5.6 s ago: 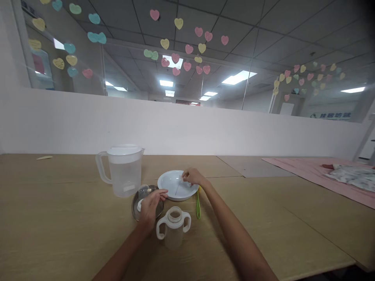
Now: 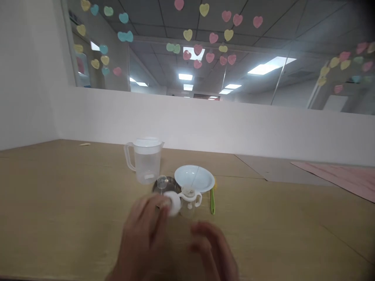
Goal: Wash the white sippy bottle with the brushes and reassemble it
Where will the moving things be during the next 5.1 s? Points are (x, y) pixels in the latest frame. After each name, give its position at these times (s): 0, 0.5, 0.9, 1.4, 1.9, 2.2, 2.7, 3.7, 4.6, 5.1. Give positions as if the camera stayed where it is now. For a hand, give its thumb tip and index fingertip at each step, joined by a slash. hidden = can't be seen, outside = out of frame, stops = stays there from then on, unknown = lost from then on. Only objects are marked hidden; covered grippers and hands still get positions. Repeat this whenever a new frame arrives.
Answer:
white screw collar with nipple: (171, 204) (183, 215) (194, 225) (196, 187) (187, 188) stops

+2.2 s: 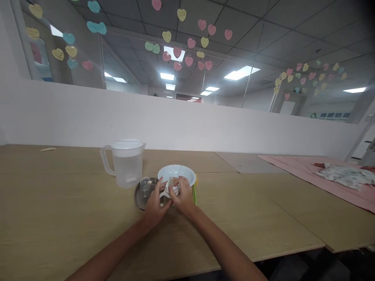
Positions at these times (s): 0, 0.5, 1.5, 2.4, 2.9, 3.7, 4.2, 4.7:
left hand: (171, 198)/(163, 178) (170, 198)/(165, 180) (174, 201)/(167, 182) (173, 201)/(167, 182) (172, 201)/(168, 184) (174, 200)/(171, 186) (172, 200)/(167, 183) (171, 197)/(167, 182)
right hand: (171, 187)/(173, 188) (178, 186)/(176, 185) (180, 184)/(178, 187) (178, 186)/(169, 186) (177, 184)/(167, 183) (180, 187)/(179, 179) (170, 188)/(168, 184) (171, 187)/(168, 183)

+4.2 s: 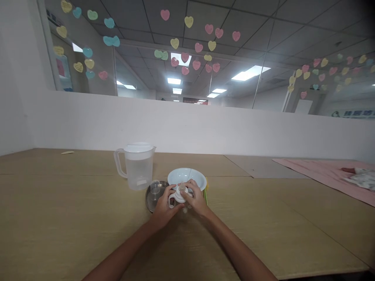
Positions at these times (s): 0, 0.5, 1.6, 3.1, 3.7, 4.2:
clear dome bottle cap: (155, 188) (155, 188) hidden (181, 185) stops
left hand: (184, 204)/(177, 186) (182, 201)/(177, 185) (156, 190)/(157, 183) (177, 193)/(177, 179) (180, 195)/(177, 179) (180, 198)/(176, 179)
right hand: (181, 191)/(179, 187) (182, 190)/(179, 186) (182, 194)/(179, 184) (178, 196)/(182, 177) stops

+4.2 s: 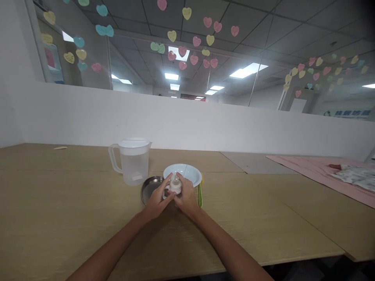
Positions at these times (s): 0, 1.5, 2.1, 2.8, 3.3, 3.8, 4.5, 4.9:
white screw collar with nipple: (176, 186) (179, 186) (179, 185) (180, 186) (183, 182) (202, 168) (199, 171) (197, 173)
clear dome bottle cap: (175, 180) (195, 172) (191, 180) (192, 175) hidden hidden hidden hidden
thin straw with white weighted ball: hidden hidden hidden (182, 201) (180, 200) (184, 176) (185, 177) hidden
left hand: (175, 192)/(171, 174) (181, 207)/(174, 179) (181, 207)/(174, 179) (182, 208)/(175, 180) (182, 208)/(176, 180) stops
right hand: (170, 191)/(176, 174) (192, 177)/(197, 166) (185, 181)/(182, 182) (193, 176)/(189, 172) (179, 182)/(180, 176) (204, 166)/(202, 164) (200, 169)/(198, 171) unknown

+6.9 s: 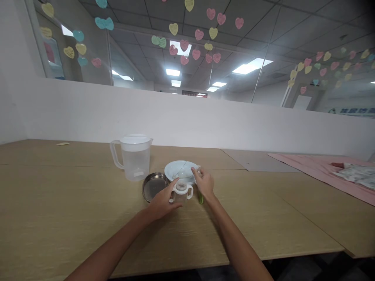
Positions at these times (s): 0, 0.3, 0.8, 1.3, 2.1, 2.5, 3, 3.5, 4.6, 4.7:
translucent pitcher with white lid: (136, 157) (136, 157) (136, 157) (136, 157) (136, 157) (136, 157) hidden hidden (153, 160) (154, 160)
left hand: (183, 205)/(178, 179) (183, 205)/(179, 179) (182, 204)/(179, 179) (183, 205)/(178, 179) (168, 183)/(164, 169) (131, 162)/(116, 157) unknown
right hand: (193, 169)/(195, 175) (191, 170)/(198, 174) (191, 173)/(198, 177) (195, 171)/(194, 176) (195, 177)/(193, 175) (195, 176)/(194, 172) (206, 173)/(205, 170) (210, 177)/(210, 181) (207, 176)/(207, 178) (207, 176)/(207, 178)

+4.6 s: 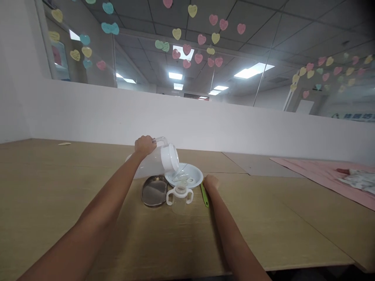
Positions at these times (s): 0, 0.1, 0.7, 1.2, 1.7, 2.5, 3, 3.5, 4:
left hand: (154, 142)/(152, 143) (154, 142)/(152, 143) (155, 138)/(152, 141) (145, 140)/(144, 143) (150, 143)/(144, 148) (159, 140)/(156, 149) (161, 141)/(159, 146) stops

